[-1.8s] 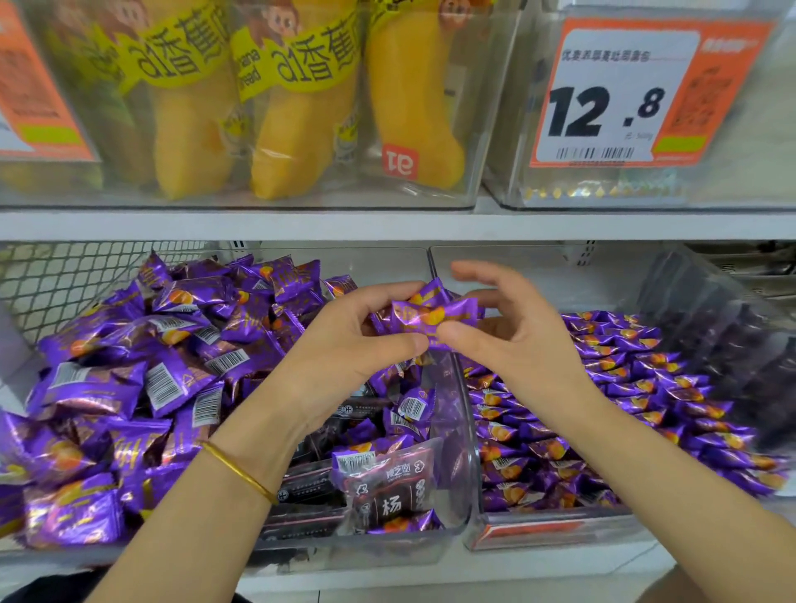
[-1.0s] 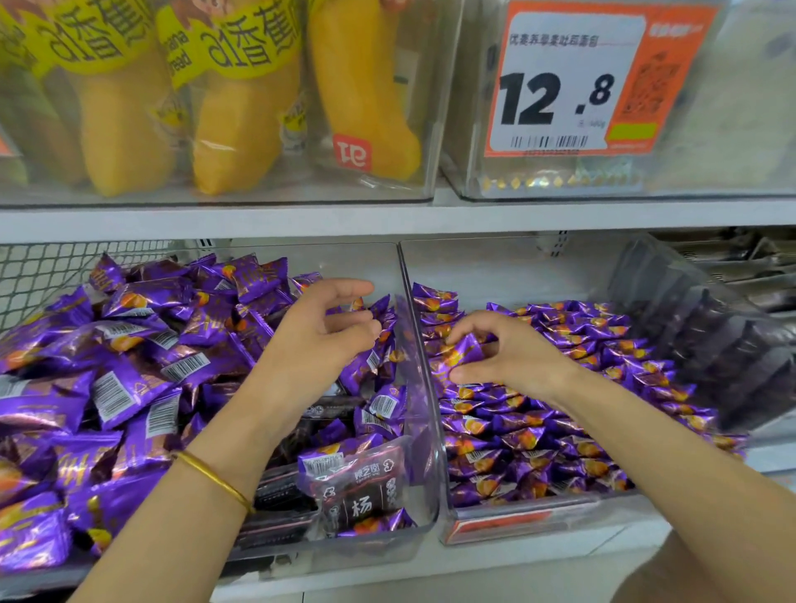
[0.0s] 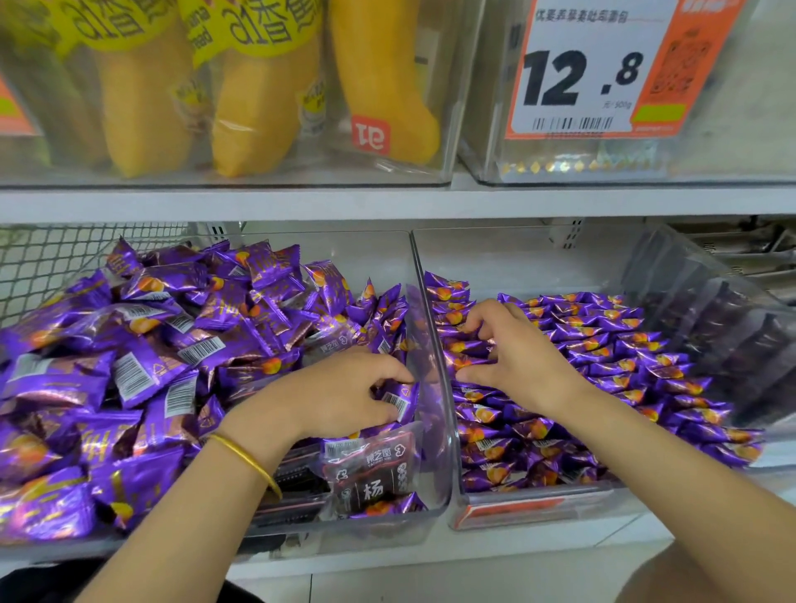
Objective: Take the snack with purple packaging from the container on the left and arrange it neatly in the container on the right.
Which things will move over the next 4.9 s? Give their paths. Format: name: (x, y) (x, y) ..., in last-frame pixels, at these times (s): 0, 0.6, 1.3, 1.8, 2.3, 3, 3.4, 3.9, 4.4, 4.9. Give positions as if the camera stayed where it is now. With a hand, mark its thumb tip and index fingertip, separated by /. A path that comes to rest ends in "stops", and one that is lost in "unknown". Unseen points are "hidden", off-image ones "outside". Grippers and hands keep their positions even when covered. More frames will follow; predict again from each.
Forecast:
purple snack packet: (397, 400) (399, 377) (394, 305) (460, 273) (445, 285) (443, 298) (445, 288) (434, 286) (513, 367) (483, 368)
purple snack packet: hidden hidden (425, 354) (387, 309) (382, 296) (383, 298) (408, 308) (428, 298) (513, 385) (480, 390)
left hand: (402, 406)/(422, 369) (406, 406)/(420, 358) (409, 368)/(424, 285) (378, 304)/(387, 300) (365, 282)/(366, 292) (379, 273)/(402, 267) (415, 286)/(425, 276) (437, 317)/(433, 267) (436, 302)/(433, 265) (419, 298)/(423, 273)
right hand: (454, 370)/(464, 326) (455, 370)/(470, 324) (408, 294)/(399, 296) (463, 288)/(461, 255) (450, 316)/(460, 258) (447, 301)/(435, 303) (443, 302)/(435, 293) (444, 293)/(458, 263) (523, 381)/(507, 358) (484, 386)/(477, 359)

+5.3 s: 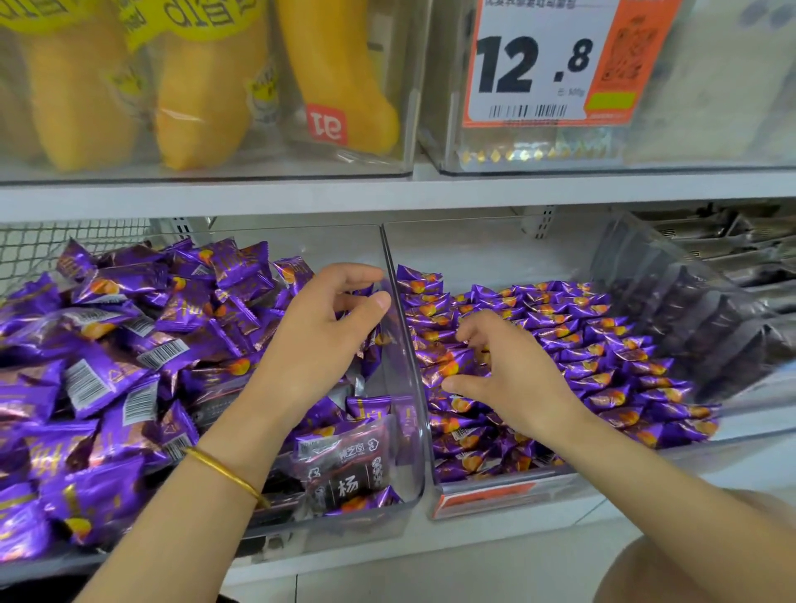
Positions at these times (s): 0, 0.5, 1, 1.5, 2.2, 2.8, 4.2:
purple snack packet: hidden hidden hidden hidden (334, 338) (451, 285) (591, 338)
purple snack packet: hidden hidden hidden hidden (373, 329) (357, 308) (577, 347)
left hand: (383, 289)/(388, 268) (365, 323)/(378, 314) (360, 395)/(360, 392) (363, 425)/(362, 432) (341, 310)/(344, 330) (354, 276)/(370, 279) (471, 440)/(473, 385)
right hand: (441, 382)/(452, 342) (435, 397)/(449, 358) (433, 394)/(445, 357) (436, 391)/(445, 354) (449, 346)/(455, 319) (461, 282)/(457, 287) (574, 327)/(587, 322)

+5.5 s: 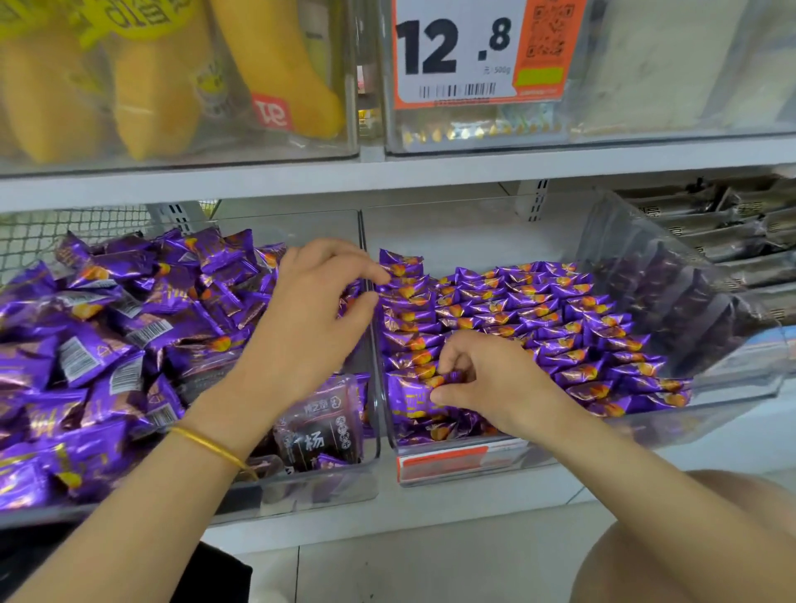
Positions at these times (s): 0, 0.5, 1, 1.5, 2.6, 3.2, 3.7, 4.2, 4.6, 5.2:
purple snack packet pair: hidden (353, 390) (342, 385) (338, 393) (352, 296) (419, 415) (421, 422) (419, 427) (426, 425) (426, 425)
purple snack packet: (331, 463) (331, 463) (331, 463) (331, 463) (331, 463) (331, 463) (331, 463) (338, 462) (326, 369) (366, 276)
left hand: (368, 293)/(386, 278) (315, 306)/(329, 301) (328, 390)/(356, 379) (325, 399)/(360, 386) (362, 287)/(349, 246) (354, 304)/(373, 281) (356, 408)/(361, 399) (320, 455)/(315, 453) (307, 336)/(297, 343) (309, 383)/(316, 392)
right hand: (427, 392)/(439, 373) (428, 394)/(451, 364) (392, 301)/(388, 289) (394, 310)/(388, 298) (368, 307)/(365, 286) (419, 427)/(406, 396) (432, 431)/(415, 410) (434, 429)/(418, 416) (444, 371)/(432, 375) (357, 280)/(358, 262)

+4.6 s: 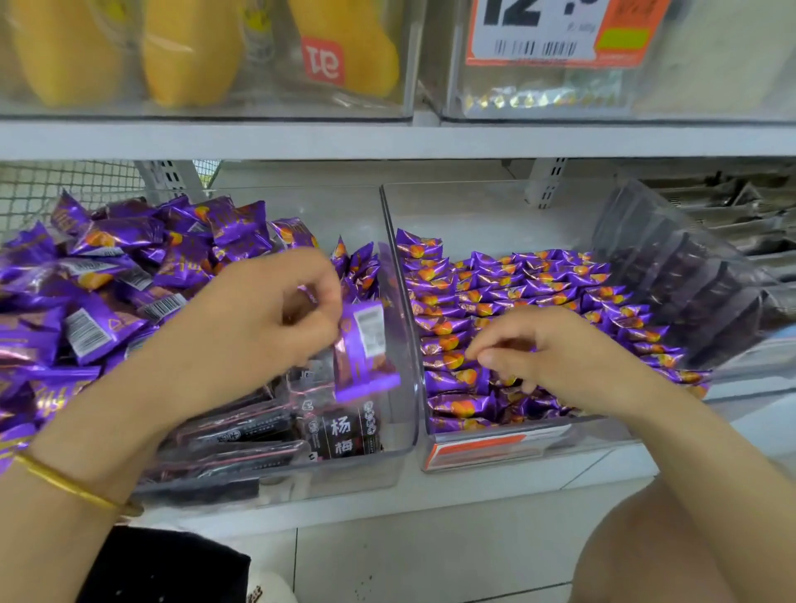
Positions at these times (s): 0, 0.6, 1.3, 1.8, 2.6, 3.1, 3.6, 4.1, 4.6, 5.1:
purple snack packet: (362, 351) (404, 252) (390, 280) (399, 272) (475, 246) (468, 243) (459, 247) (457, 239) stops
purple snack packet: hidden hidden hidden (346, 316) (432, 245) (467, 255) (461, 260) (459, 249) hidden hidden
purple snack packet: hidden hidden hidden hidden hidden hidden hidden (364, 268) (369, 272) (315, 241)
left hand: (345, 314)/(335, 322) (333, 365)/(339, 374) (350, 389)/(350, 392) (353, 284)/(371, 288) (440, 272)/(422, 206) (426, 278)/(424, 228) (409, 262)/(411, 221) (375, 292)/(362, 236) (369, 287)/(365, 254) (335, 253)/(332, 205)
right hand: (476, 356)/(463, 360) (397, 257)/(400, 237) (376, 286)/(381, 265) (374, 300)/(394, 258) (451, 279)/(445, 224) (462, 262)/(465, 235) (465, 259)/(461, 239) (471, 239)/(464, 214) (450, 257)/(440, 231) (411, 246)/(402, 219)

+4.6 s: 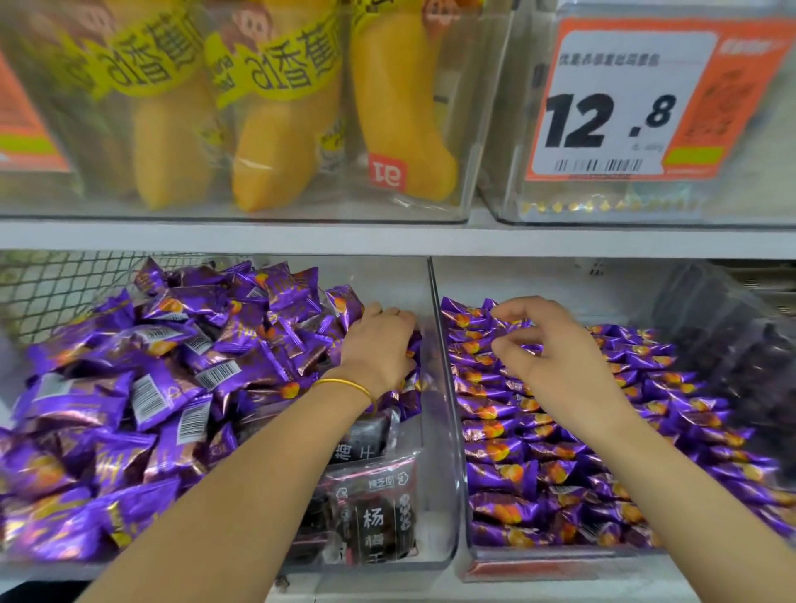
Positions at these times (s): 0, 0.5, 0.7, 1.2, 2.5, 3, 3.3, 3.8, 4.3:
purple snack packet: (412, 338) (360, 327) (355, 332) (374, 325) (526, 338) (522, 348) (516, 341) (516, 349) (516, 349)
purple snack packet: hidden (405, 330) (420, 321) (406, 345) (528, 331) (524, 332) (520, 330) (519, 331) hidden
left hand: (411, 354)/(409, 320) (382, 337)/(383, 290) (390, 342)/(385, 286) (385, 328)/(394, 315) (414, 352)/(426, 327) (384, 334)/(397, 315) (372, 330)/(383, 309) (408, 374)/(408, 354) (412, 385)/(407, 371)
right hand: (497, 338)/(488, 310) (459, 333)/(451, 309) (423, 335)/(418, 300) (414, 334)/(409, 319) (518, 357)/(516, 322) (518, 358)/(532, 312) (514, 349)/(527, 314) (523, 337)/(542, 287) (498, 344)/(506, 293)

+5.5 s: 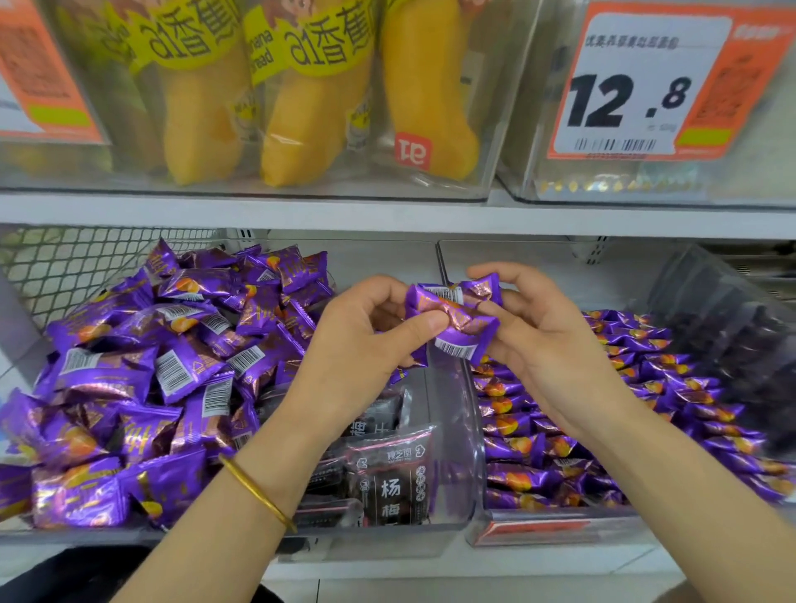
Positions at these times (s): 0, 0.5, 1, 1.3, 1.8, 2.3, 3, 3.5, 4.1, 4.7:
purple snack packet: (453, 328) (426, 335) (418, 319) (442, 317) (573, 272) (545, 344) (527, 345) (527, 345) hidden hidden
purple snack packet: (463, 295) (492, 277) (497, 287) (472, 310) (584, 257) (551, 331) (528, 327) (528, 327) hidden hidden
purple snack packet: hidden hidden hidden hidden hidden hidden (415, 338) (419, 351) (397, 315) (387, 309)
purple snack packet: hidden hidden hidden hidden hidden hidden hidden hidden (432, 300) (472, 283)
left hand: (445, 316)/(436, 314) (420, 308)/(409, 315) (428, 330)/(419, 280) (418, 286)/(431, 278) (484, 318)/(469, 266) (438, 312)/(443, 285) (386, 308)/(395, 282) (425, 356)/(418, 325) (424, 313)/(417, 288) (393, 299)/(394, 287)
right hand: (472, 305)/(464, 272) (500, 296)/(505, 275) (489, 312)/(512, 261) (479, 324)/(480, 285) (564, 288)/(572, 244) (532, 351)/(537, 322) (532, 368)/(538, 306) (523, 320)/(529, 267) (488, 302)/(490, 259) (491, 263)/(498, 285)

